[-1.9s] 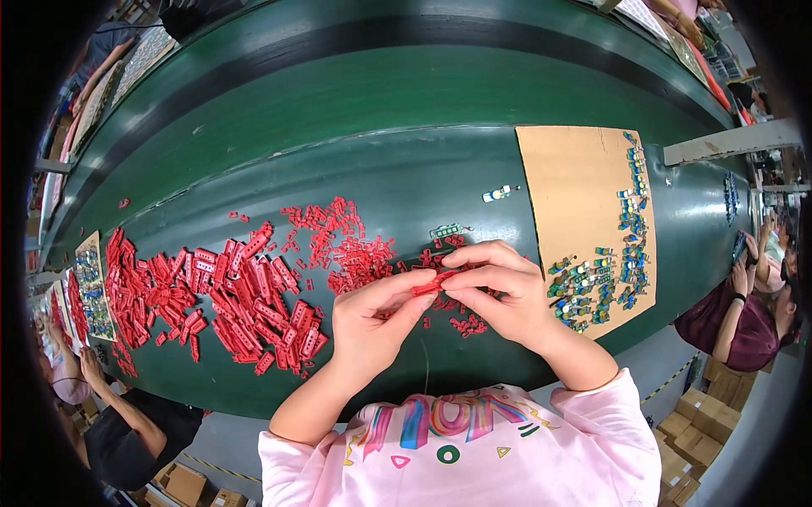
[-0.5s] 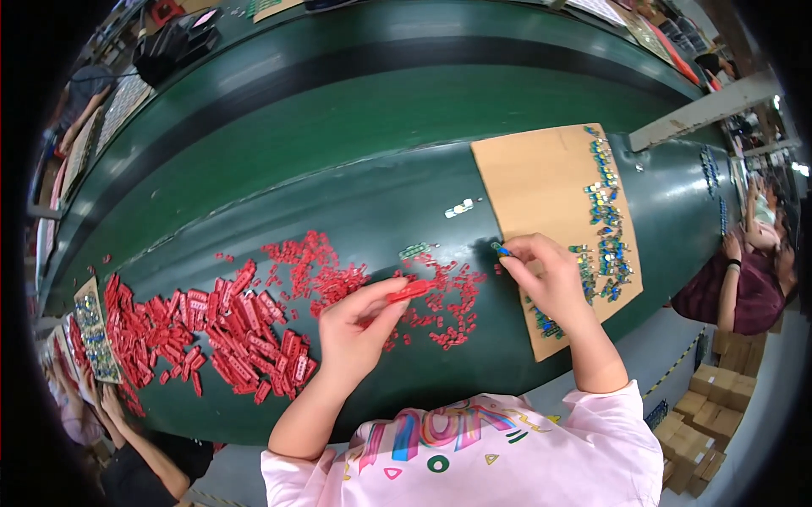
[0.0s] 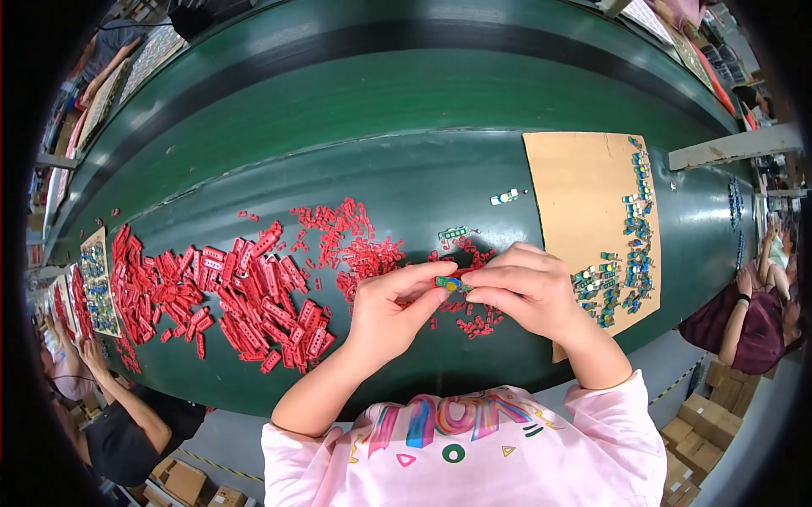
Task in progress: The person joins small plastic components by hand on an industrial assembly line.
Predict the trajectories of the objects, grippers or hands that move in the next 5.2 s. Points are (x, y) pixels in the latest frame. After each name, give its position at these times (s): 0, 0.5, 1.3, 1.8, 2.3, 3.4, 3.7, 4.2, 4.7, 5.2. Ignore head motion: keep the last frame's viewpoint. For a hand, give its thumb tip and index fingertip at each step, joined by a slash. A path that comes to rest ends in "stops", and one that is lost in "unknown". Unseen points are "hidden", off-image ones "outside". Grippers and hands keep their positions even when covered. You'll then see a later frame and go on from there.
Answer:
red plastic housing: (457, 275) (450, 270) (359, 155) (122, 208) stops
small green circuit board: (450, 284) (450, 277) (353, 152) (123, 207) stops
small green circuit board: (506, 196) (506, 196) (506, 196) (506, 196) (506, 196) (506, 196) (502, 196) (435, 257) (413, 268) (413, 270)
left hand: (436, 294)/(447, 265) (431, 286)/(443, 263) (351, 158)/(353, 140) (270, 189)/(267, 184) (278, 237)/(272, 225) (409, 285)/(410, 260) (402, 278)/(403, 250) (409, 278)/(412, 249) (414, 283)/(418, 252) (406, 277)/(415, 253)
right hand: (474, 294)/(467, 278) (465, 281)/(459, 268) (434, 247)/(434, 233) (433, 267)/(427, 261) (430, 269)/(422, 261) (446, 269)/(443, 260) (510, 204)/(506, 191) (459, 263)/(445, 245) (450, 269)/(435, 262) (442, 273)/(431, 256)

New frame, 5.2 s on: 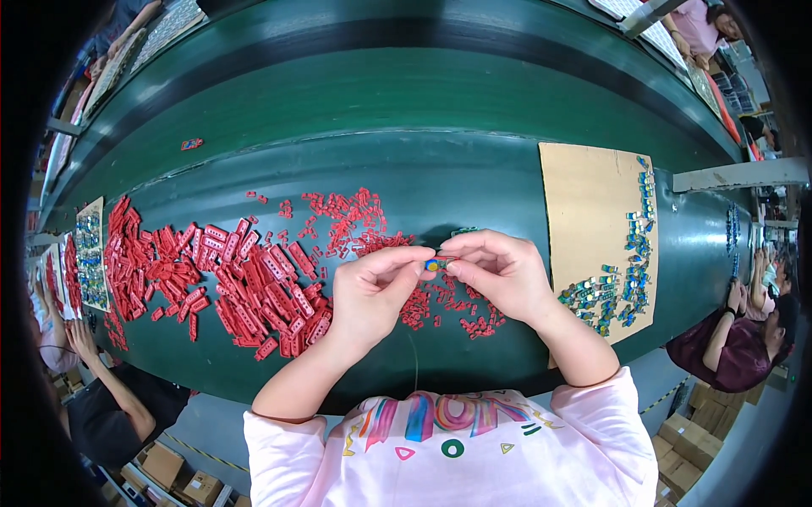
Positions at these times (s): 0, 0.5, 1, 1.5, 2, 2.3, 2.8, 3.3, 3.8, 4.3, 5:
red plastic housing: (439, 261) (427, 200) (285, 114) (247, 122) stops
small green circuit board: (435, 265) (425, 197) (285, 112) (244, 121) stops
red plastic housing: hidden hidden hidden hidden (347, 269) (421, 258) (463, 272) (418, 254) (421, 258) (415, 255) (400, 167)
small green circuit board: (464, 231) (464, 231) (464, 231) (464, 231) (464, 231) (464, 231) (464, 231) (461, 222) (428, 263) (420, 260) (401, 163)
left hand: (418, 272)/(429, 249) (404, 195)/(416, 178) (284, 122)/(281, 117) (301, 248)/(297, 238) (347, 260)/(348, 239) (408, 266)/(412, 245) (431, 288)/(436, 262) (399, 275)/(401, 246) (417, 276)/(422, 248) (416, 265)/(423, 239) (394, 166)/(406, 145)
right hand: (453, 272)/(445, 253) (447, 225)/(442, 201) (423, 244)/(414, 234) (433, 249)/(425, 243) (453, 260)/(443, 251) (472, 268)/(473, 257) (464, 279)/(465, 269) (473, 213)/(462, 207) (452, 277)/(448, 253) (450, 262)/(443, 247) (439, 185)/(438, 157)

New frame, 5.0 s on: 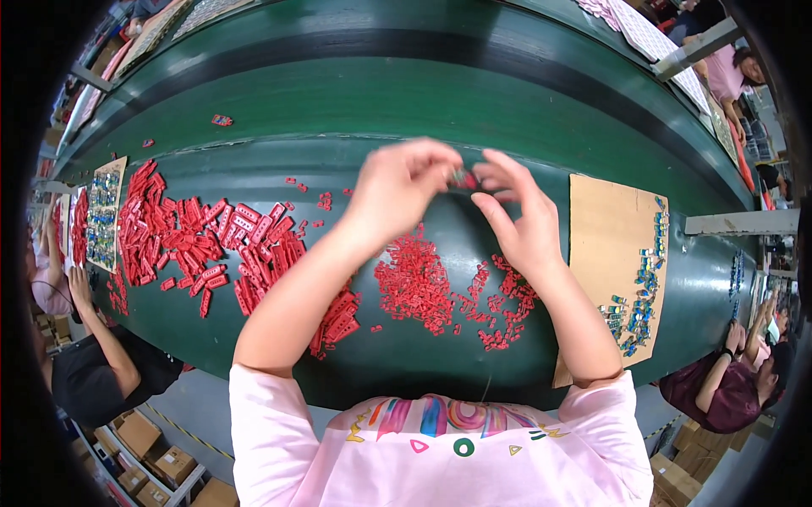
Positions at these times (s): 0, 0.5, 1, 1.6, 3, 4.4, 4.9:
red plastic housing: (464, 180) (179, 126) stops
small green circuit board: (459, 176) (178, 126) stops
red plastic housing: (334, 250) (334, 250) (334, 233) (427, 235) (498, 258) (524, 270) (505, 263)
small green circuit board: hidden hidden hidden hidden hidden (614, 175) (511, 267)
left hand: (433, 177)/(447, 159) (352, 140)/(340, 134) (326, 251)/(329, 229) (413, 244)/(420, 223) (438, 268)/(444, 244) (440, 266)/(443, 241) (464, 275)/(478, 250)
right hand: (474, 201)/(478, 175) (448, 259)/(445, 245) (506, 225)/(502, 210) (474, 229)/(469, 221) (576, 233)/(581, 224) (603, 183)/(601, 175) (503, 275)/(504, 257)

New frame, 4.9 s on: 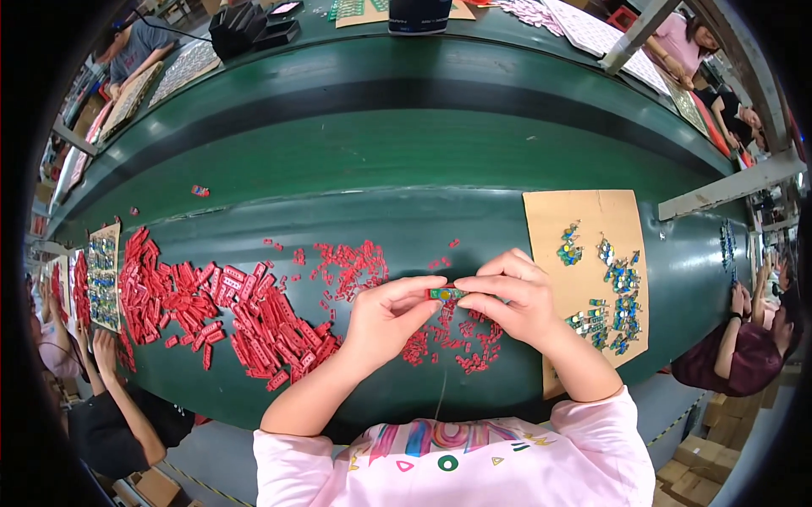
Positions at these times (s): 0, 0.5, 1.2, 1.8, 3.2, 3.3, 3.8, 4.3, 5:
red plastic housing: (444, 292) (438, 285) (326, 174) (265, 180) stops
small green circuit board: (447, 294) (437, 288) (324, 173) (263, 180) stops
small green circuit board: hidden hidden hidden hidden hidden hidden hidden (571, 226) (439, 290)
left hand: (428, 307)/(438, 282) (421, 296)/(432, 277) (318, 166)/(308, 153) (264, 253)/(265, 241) (421, 302)/(421, 283) (424, 301)/(424, 282) (414, 302)/(412, 278) (419, 299)/(418, 272) (428, 308)/(431, 278)
right hand: (464, 301)/(459, 284) (455, 295)/(449, 281) (462, 244)/(451, 232) (449, 260)/(446, 255) (453, 292)/(452, 283) (455, 292)/(452, 283) (493, 272)/(490, 262) (578, 237)/(576, 227) (465, 297)/(457, 284)

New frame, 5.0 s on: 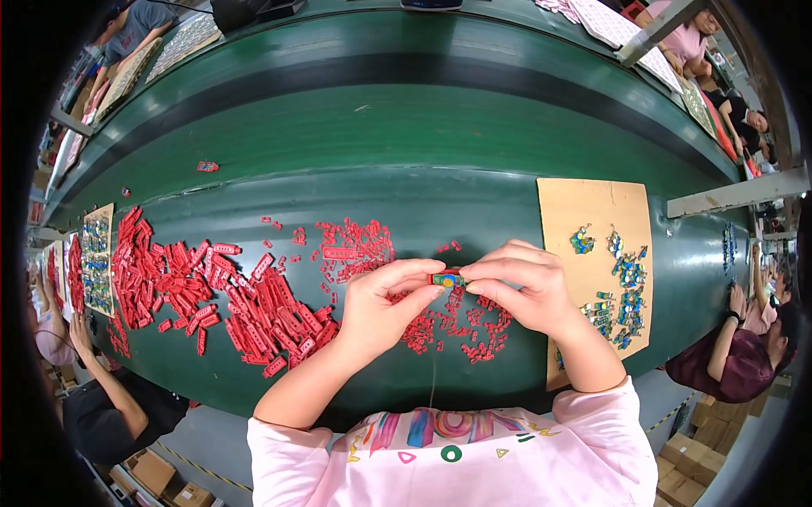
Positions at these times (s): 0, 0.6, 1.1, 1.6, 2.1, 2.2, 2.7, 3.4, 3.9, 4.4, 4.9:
red plastic housing: (448, 275) (452, 273) (452, 276) (462, 272) (462, 270) (465, 271) (400, 186) (210, 162) stops
small green circuit board: (447, 280) (451, 277) (451, 280) (461, 273) (458, 271) (461, 273) (396, 185) (209, 161) stops
red plastic housing: hidden hidden hidden hidden hidden hidden hidden hidden (227, 252) (231, 253) (298, 276)
left hand: (432, 296)/(436, 265) (427, 286)/(435, 265) (428, 291)/(437, 272) (438, 283)/(443, 268) (437, 284)/(439, 271) (436, 285)/(439, 272) (384, 193)/(386, 186) (260, 250)/(251, 245) (252, 236)/(254, 223) (261, 251)/(261, 230) (348, 276)/(349, 247)
right hand: (473, 287)/(465, 273) (469, 285)/(461, 272) (469, 288)/(461, 274) (461, 285)/(456, 261) (460, 285)/(453, 260) (457, 287)/(457, 256) (466, 253)/(465, 218) (453, 258)/(444, 246) (328, 254)/(325, 248) (334, 251)/(334, 246) (382, 263)/(368, 245)

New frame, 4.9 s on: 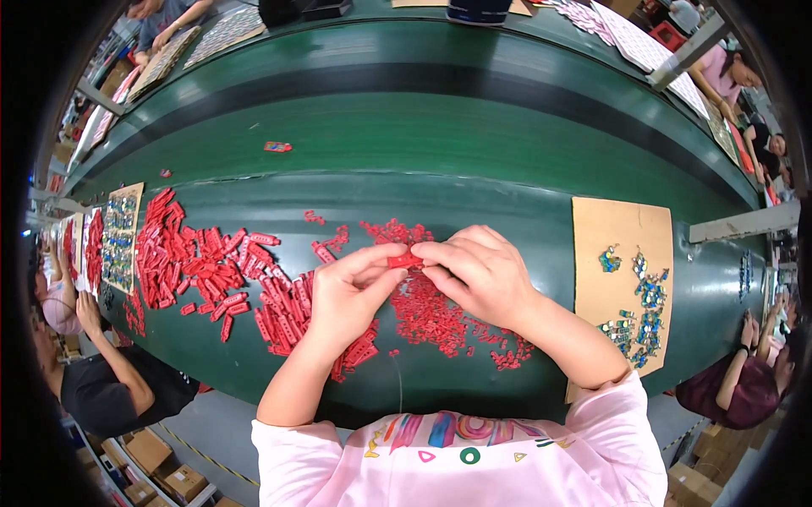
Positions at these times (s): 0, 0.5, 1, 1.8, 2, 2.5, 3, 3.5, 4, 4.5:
red plastic housing: (405, 261) (505, 258) (522, 271) (500, 264) (506, 268) (404, 152) (360, 143) stops
small green circuit board: hidden hidden (608, 257) (500, 268) (504, 271) (402, 149) (357, 142) stops
red plastic housing: hidden (392, 247) (392, 247) (392, 247) (392, 247) (392, 247) (398, 254) (444, 260) (480, 272) (478, 267)
left hand: (395, 276)/(398, 248) (429, 287)/(435, 257) (447, 287)/(454, 258) (460, 294)/(472, 272) (458, 284)/(471, 267) (386, 149)/(386, 137) (380, 251)/(387, 245) (425, 260)/(427, 248) (463, 284)/(472, 262) (455, 281)/(461, 257)
right hand: (432, 266)/(423, 247) (534, 256)/(532, 234) (609, 259)/(609, 247) (498, 286)/(495, 273) (490, 288)/(488, 269) (495, 242)/(488, 229) (491, 257)/(489, 253) (490, 260)/(489, 253) (497, 278)/(498, 270) (615, 274)/(615, 260)

